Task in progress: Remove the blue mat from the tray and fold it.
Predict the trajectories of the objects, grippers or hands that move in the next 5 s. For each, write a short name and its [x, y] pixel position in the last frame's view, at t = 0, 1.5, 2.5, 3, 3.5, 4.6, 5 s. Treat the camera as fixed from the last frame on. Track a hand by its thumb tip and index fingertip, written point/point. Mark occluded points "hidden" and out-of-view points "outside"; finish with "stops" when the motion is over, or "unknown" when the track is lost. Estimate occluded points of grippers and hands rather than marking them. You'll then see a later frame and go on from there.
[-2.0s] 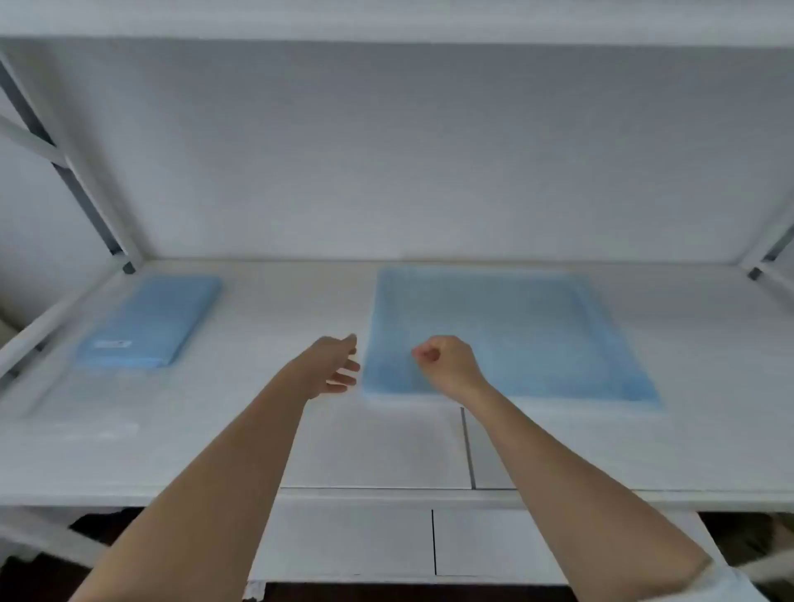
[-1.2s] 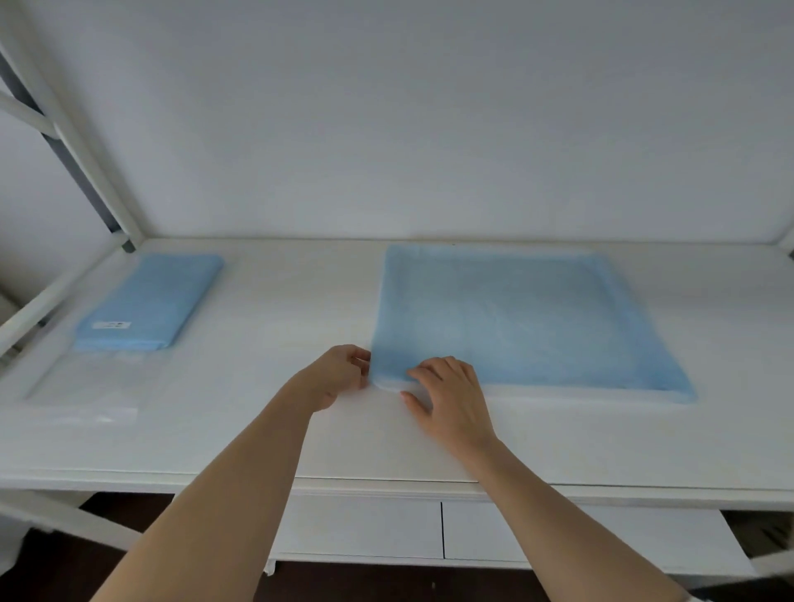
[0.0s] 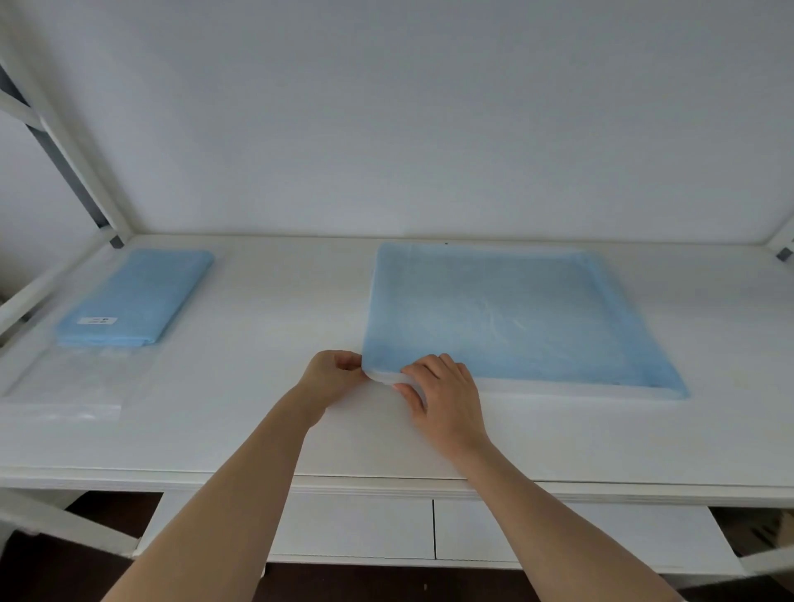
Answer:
thin blue mat: [501, 314] [501, 316] [502, 329] [499, 328] [497, 328] stops
translucent plastic tray: [501, 320] [502, 321] [505, 335] stops
left hand: [377, 373]/[377, 370] [359, 351]/[356, 338] [344, 363]/[360, 355] [336, 350]/[341, 346] [358, 341]/[355, 333] [343, 307]/[342, 302] [368, 305]/[364, 313]
right hand: [402, 380]/[408, 377] [401, 395]/[406, 391] [423, 379]/[427, 349] [422, 375]/[426, 354] [434, 362]/[438, 334] [432, 363]/[430, 339] [432, 363]/[430, 340]

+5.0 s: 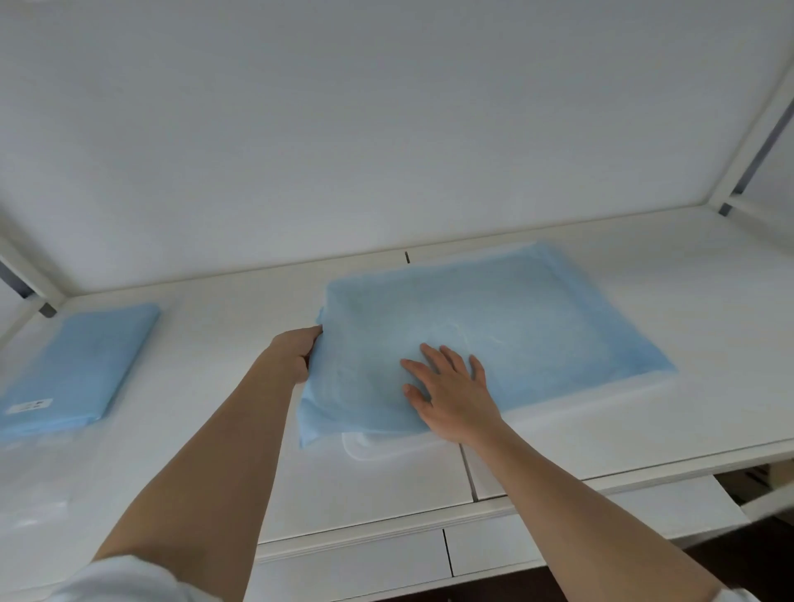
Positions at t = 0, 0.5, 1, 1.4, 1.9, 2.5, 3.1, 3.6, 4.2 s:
thin blue mat: [465, 335] [460, 337] [459, 338] [459, 336] [487, 336] [504, 337] [502, 334] [481, 339] [483, 338]
translucent plastic tray: [476, 344] [476, 344] [475, 345] [477, 344] [478, 344] [478, 344] [478, 344] [458, 346] [455, 344]
left hand: [333, 332]/[330, 341] [301, 311]/[300, 308] [304, 325]/[296, 297] [319, 309]/[317, 249] [330, 325]/[363, 306] [422, 308]/[443, 298] [553, 350]/[519, 323] [537, 378]/[497, 333] [539, 378]/[499, 334]
right hand: [409, 382]/[404, 357] [409, 383]/[405, 357] [409, 382]/[404, 357] [408, 383]/[405, 356] [461, 359]/[443, 349] [637, 351]/[655, 329] [652, 361]/[663, 364] [635, 370]/[622, 375] [627, 377]/[626, 371]

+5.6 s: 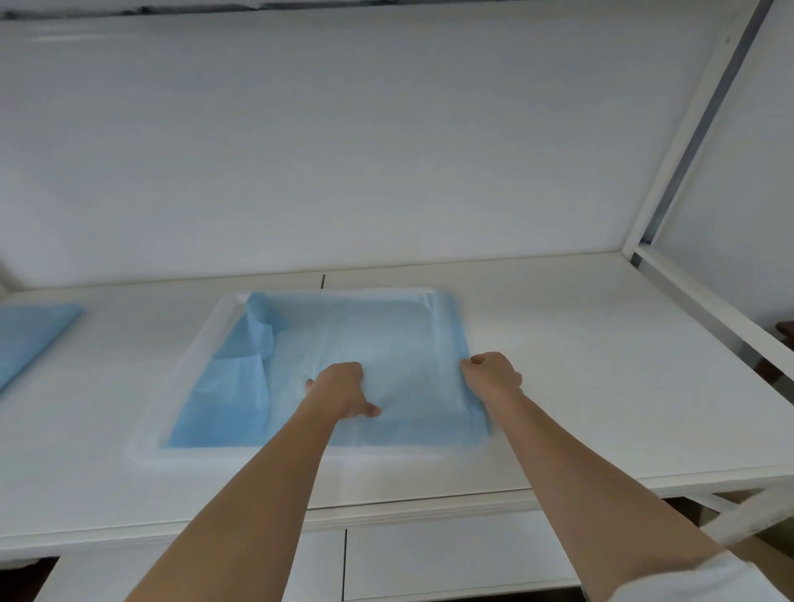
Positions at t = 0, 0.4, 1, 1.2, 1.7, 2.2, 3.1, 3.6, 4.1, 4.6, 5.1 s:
thin blue mat: [340, 366] [340, 367] [341, 368] [345, 372] [346, 375] [347, 378] [360, 352] [452, 330] [542, 356] [573, 351] [573, 351]
translucent plastic tray: [323, 370] [323, 370] [323, 370] [323, 370] [323, 370] [323, 370] [323, 370] [323, 370] [323, 370] [323, 370] [303, 362]
left hand: [378, 408]/[358, 378] [377, 406]/[357, 377] [374, 402]/[357, 371] [362, 376]/[353, 360] [249, 371]/[235, 359] [231, 373]/[219, 369] [294, 302]/[302, 302] [432, 269]/[437, 271] [528, 305]/[518, 290] [419, 345]/[416, 343] [279, 376]/[282, 374]
right hand: [470, 365]/[466, 379] [448, 357]/[441, 344] [432, 353]/[444, 336] [422, 350]/[423, 334] [416, 365]/[405, 358] [422, 377]/[431, 373] [450, 307]/[447, 301] [582, 287]/[574, 271] [660, 321]/[687, 288] [509, 349]/[497, 355] [429, 374]/[441, 355]

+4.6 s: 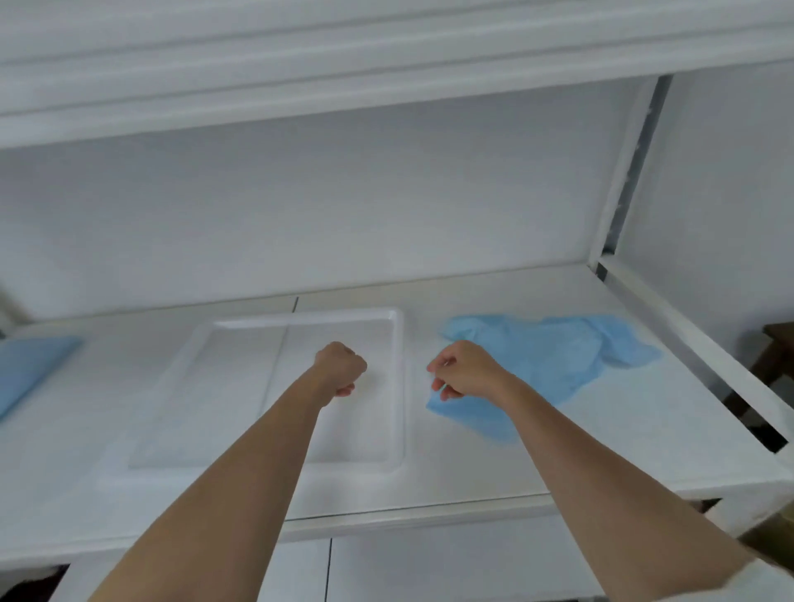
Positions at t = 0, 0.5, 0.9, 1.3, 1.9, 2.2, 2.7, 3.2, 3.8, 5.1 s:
thin blue mat: [533, 364] [533, 364] [533, 364] [533, 364] [533, 364] [533, 364] [533, 364] [509, 371] [495, 360] [459, 398]
translucent plastic tray: [275, 390] [270, 383] [198, 384] [151, 387] [137, 392] [158, 386] stops
left hand: [359, 366]/[358, 364] [233, 399]/[236, 397] [151, 415]/[141, 411] [101, 431]/[104, 426] [75, 434]/[62, 433] [142, 394]/[124, 391] [333, 358]/[325, 356] [476, 298]/[471, 334] [461, 307]/[472, 299] [389, 364]/[365, 358]
right hand: [442, 368]/[431, 373] [373, 393]/[389, 374] [277, 390]/[300, 368] [220, 397]/[237, 369] [198, 403]/[207, 375] [255, 376]/[253, 361] [449, 345]/[443, 328] [605, 320]/[641, 329] [604, 296]/[611, 317] [566, 353]/[595, 350]

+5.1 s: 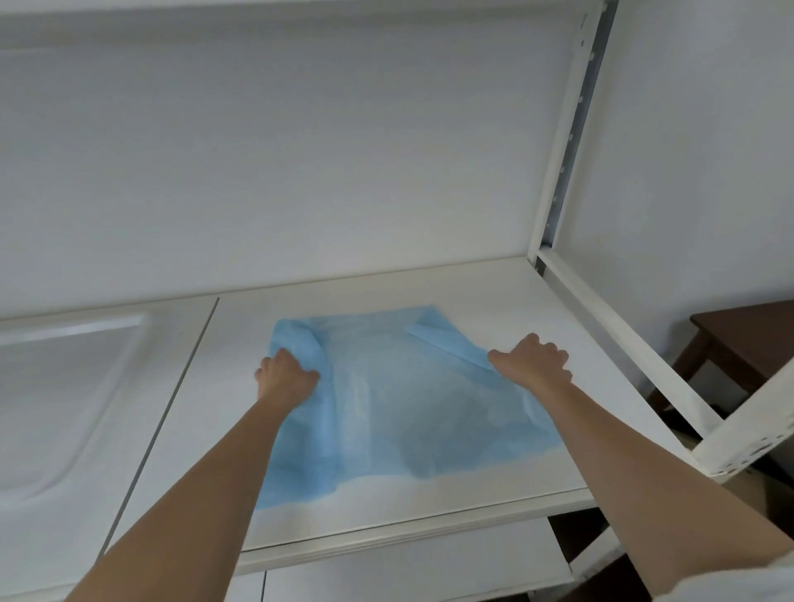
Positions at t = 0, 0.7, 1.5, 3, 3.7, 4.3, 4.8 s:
thin blue mat: [399, 400] [401, 393] [415, 394] [426, 396] [438, 391] [441, 390] [448, 391]
left hand: [311, 371]/[286, 365] [319, 393]/[306, 394] [303, 384]/[305, 388] [302, 381]/[299, 377] [336, 379]/[327, 379] [348, 377]/[340, 382] [350, 381]/[342, 379]
right hand: [496, 354]/[527, 349] [516, 332]/[522, 326] [537, 351]/[534, 338] [411, 370]/[395, 364] [472, 351]/[459, 330] [493, 354]/[474, 342] [496, 367]/[498, 339]

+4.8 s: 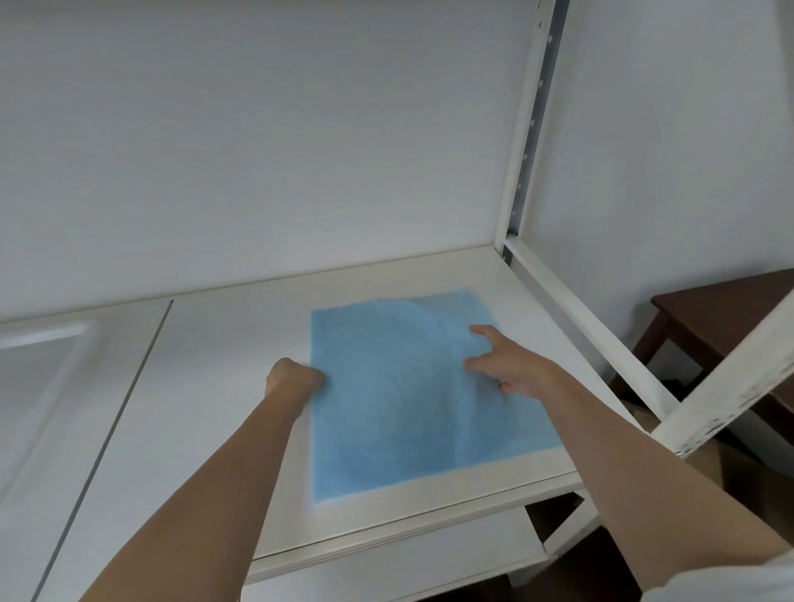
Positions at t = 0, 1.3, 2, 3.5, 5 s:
thin blue mat: [414, 389] [374, 409] [374, 406] [384, 408] [386, 405]
left hand: [315, 382]/[306, 380] [269, 397]/[264, 399] [279, 399]/[272, 397] [298, 399]/[267, 404] [388, 503]/[393, 477]
right hand: [463, 361]/[465, 331] [402, 341]/[422, 334] [430, 342]/[428, 307] [462, 377]/[474, 356] [507, 410]/[489, 393]

